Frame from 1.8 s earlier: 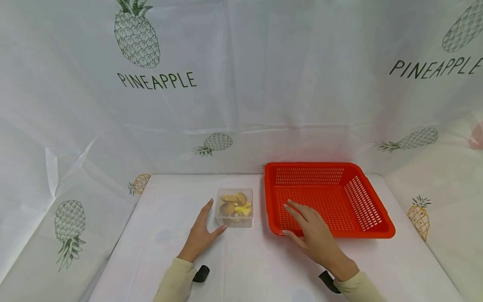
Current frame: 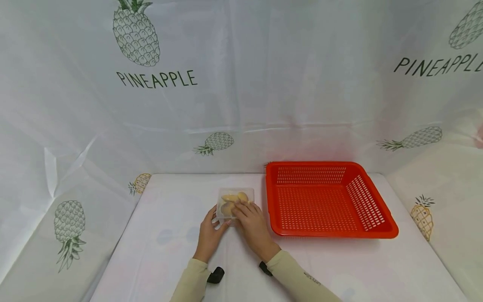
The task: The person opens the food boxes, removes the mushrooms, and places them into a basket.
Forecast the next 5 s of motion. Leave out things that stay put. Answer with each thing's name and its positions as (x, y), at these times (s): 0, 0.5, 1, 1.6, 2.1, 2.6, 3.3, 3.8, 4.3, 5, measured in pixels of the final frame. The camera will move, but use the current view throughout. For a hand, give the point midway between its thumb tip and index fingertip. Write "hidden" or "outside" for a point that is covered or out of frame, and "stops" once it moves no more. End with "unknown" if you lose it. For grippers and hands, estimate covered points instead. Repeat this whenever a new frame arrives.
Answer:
right hand: (234, 218) (236, 216) (235, 214) (233, 213) (238, 194) (239, 188) (241, 182) (239, 183) (240, 196) (243, 205)

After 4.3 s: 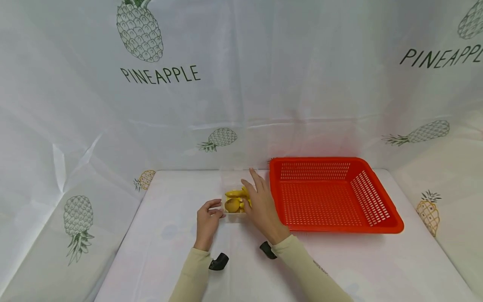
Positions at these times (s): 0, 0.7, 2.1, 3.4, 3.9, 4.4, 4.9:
tan mushroom with thick stem: (238, 193) (237, 193) (238, 192) (303, 180) (325, 177) (334, 186) (341, 179)
right hand: (244, 192) (247, 200) (248, 187) (317, 174) (341, 171) (351, 171) (306, 182)

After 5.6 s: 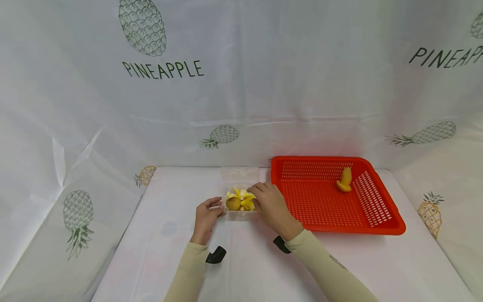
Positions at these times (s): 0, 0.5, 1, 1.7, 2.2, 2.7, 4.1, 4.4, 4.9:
curled orange-yellow mushroom: (247, 203) (247, 203) (245, 204) (244, 201) (256, 193) (279, 189) (347, 198) (348, 207) (352, 223)
right hand: (251, 199) (250, 204) (245, 206) (245, 202) (253, 196) (281, 191) (353, 190) (335, 193) (286, 200)

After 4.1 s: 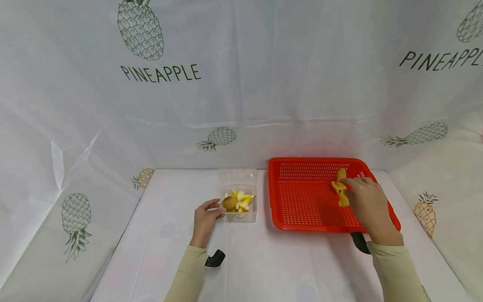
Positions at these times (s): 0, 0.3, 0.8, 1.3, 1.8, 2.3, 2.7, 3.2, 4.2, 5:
curled orange-yellow mushroom: (343, 198) (345, 207) (348, 223) stops
yellow trumpet mushroom with white cap: (243, 204) (243, 204) (243, 204) (243, 204) (243, 204) (241, 204) (241, 205) (242, 201) (284, 186) (321, 187)
right hand: (348, 190) (331, 193) (283, 201) (255, 206) (247, 207) (247, 207) (247, 206) (252, 205) (291, 189) (330, 191)

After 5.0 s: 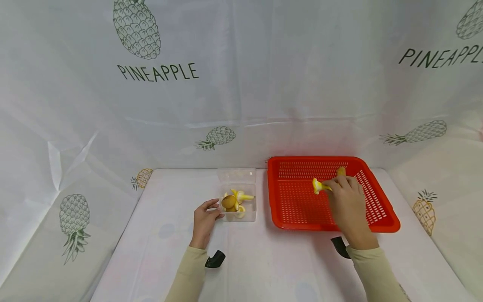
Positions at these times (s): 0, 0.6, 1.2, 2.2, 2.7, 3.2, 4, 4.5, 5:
yellow trumpet mushroom with white cap: (320, 186) (331, 197) hidden (330, 209) stops
brown-capped mushroom with thick stem: (229, 202) (229, 202) (229, 202) (229, 202) (228, 202) (228, 202) (250, 188) (281, 182) (288, 183)
right hand: (329, 190) (344, 193) (308, 198) (239, 206) (230, 205) (228, 206) (252, 190) (285, 183) (294, 183)

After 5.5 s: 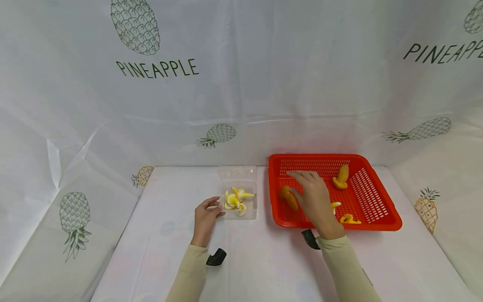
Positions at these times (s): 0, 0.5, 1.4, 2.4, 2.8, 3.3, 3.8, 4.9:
small pale yellow mushroom: (233, 200) (233, 200) (233, 200) (230, 198) (236, 195) (271, 187) (294, 193) (288, 212)
right hand: (291, 183) (267, 191) (239, 203) (228, 202) (235, 191) (270, 186) (292, 191) (294, 192)

